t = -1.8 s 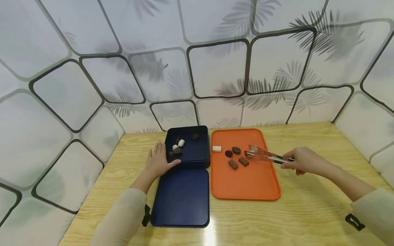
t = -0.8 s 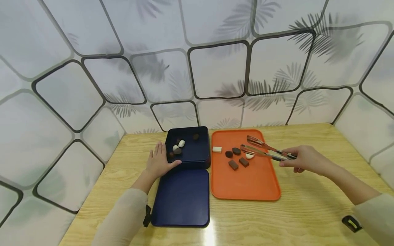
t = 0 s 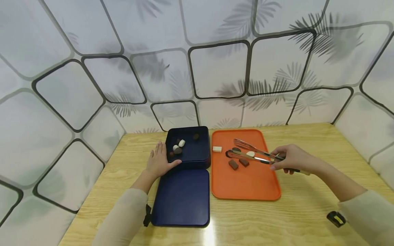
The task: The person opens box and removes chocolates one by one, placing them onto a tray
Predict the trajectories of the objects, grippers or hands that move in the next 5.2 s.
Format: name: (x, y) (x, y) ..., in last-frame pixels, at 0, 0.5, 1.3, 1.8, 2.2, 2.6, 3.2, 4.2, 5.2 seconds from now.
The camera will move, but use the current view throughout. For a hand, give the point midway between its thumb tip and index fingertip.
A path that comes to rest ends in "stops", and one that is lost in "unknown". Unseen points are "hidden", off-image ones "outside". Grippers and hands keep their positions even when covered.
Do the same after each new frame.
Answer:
metal tongs: (259, 155) (245, 151) (218, 146) (204, 145) (196, 148) (191, 149) (190, 149) (197, 144) (214, 140)
dark oval chocolate: (177, 151) (177, 151) (177, 151) (177, 151) (177, 151) (177, 151) (178, 150) (182, 141) (194, 136)
right hand: (269, 162) (254, 158) (226, 152) (216, 153) (206, 154) (198, 153) (197, 155) (207, 153) (226, 150)

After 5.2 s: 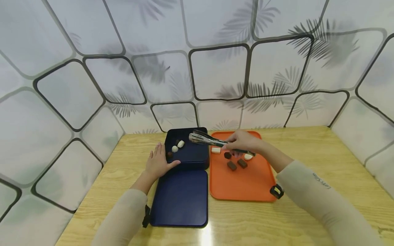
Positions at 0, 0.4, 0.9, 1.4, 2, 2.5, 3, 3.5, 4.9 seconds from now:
metal tongs: (213, 141) (229, 141) (251, 145) (261, 148) (266, 149) (266, 152) (261, 149) (255, 147) (217, 146)
dark oval chocolate: (194, 137) (208, 136) (229, 139) (240, 144) (241, 149) stops
right hand: (226, 151) (239, 151) (260, 155) (269, 156) (272, 157) (271, 160) (268, 159) (263, 157) (221, 157)

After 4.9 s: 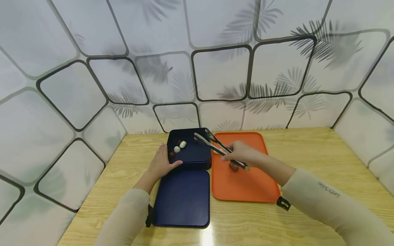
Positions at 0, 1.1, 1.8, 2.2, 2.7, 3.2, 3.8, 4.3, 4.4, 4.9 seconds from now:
metal tongs: (219, 147) (198, 149) (198, 148) (197, 149) (200, 148) (205, 151) (224, 160) (252, 176) (257, 177) (281, 186)
dark oval chocolate: (198, 138) (198, 138) (196, 138) (192, 137) (188, 136) (185, 139) (200, 149) (223, 165) (227, 163) (251, 171)
right hand: (223, 157) (198, 147) (198, 148) (197, 149) (201, 150) (208, 154) (230, 165) (256, 178) (261, 179) (284, 187)

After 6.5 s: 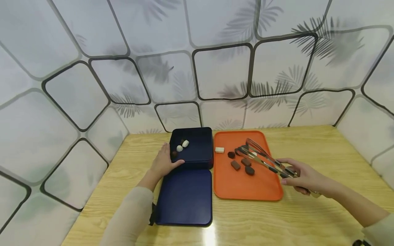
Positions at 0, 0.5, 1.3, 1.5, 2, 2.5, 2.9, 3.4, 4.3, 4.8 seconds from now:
metal tongs: (272, 163) (267, 159) (244, 150) (238, 149) (228, 146) (213, 142) (207, 143) (200, 144) (200, 146) (207, 144)
right hand: (277, 170) (273, 166) (249, 156) (242, 154) (230, 150) (215, 146) (207, 147) (201, 150) (201, 149) (208, 146)

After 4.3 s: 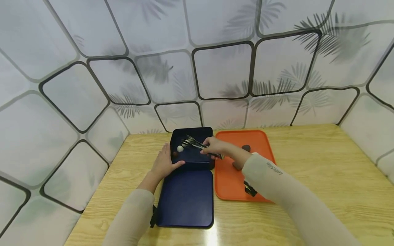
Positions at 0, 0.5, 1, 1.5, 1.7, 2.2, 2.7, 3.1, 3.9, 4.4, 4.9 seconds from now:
metal tongs: (201, 146) (208, 144) (217, 141) (226, 146) (235, 148) (257, 149) (276, 152) (281, 155) (278, 151) (271, 147) (257, 145)
white oval chocolate: (185, 143) (189, 139) (196, 133) (202, 138) (210, 140) (233, 139) (252, 142) (256, 147) stops
right hand: (202, 149) (209, 146) (219, 145) (230, 151) (238, 154) (261, 154) (279, 157) (284, 159) (282, 155) (276, 152) (262, 151)

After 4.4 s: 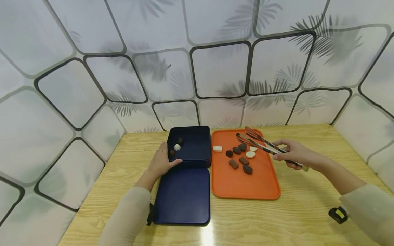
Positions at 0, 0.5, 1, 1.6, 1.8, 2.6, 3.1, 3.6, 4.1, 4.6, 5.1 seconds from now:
metal tongs: (267, 146) (253, 144) (234, 140) (205, 142) (199, 144) (190, 150) (187, 150) (193, 148) stops
right hand: (271, 151) (258, 150) (239, 145) (212, 147) (205, 149) (192, 154) (191, 153) (196, 150) (198, 153) stops

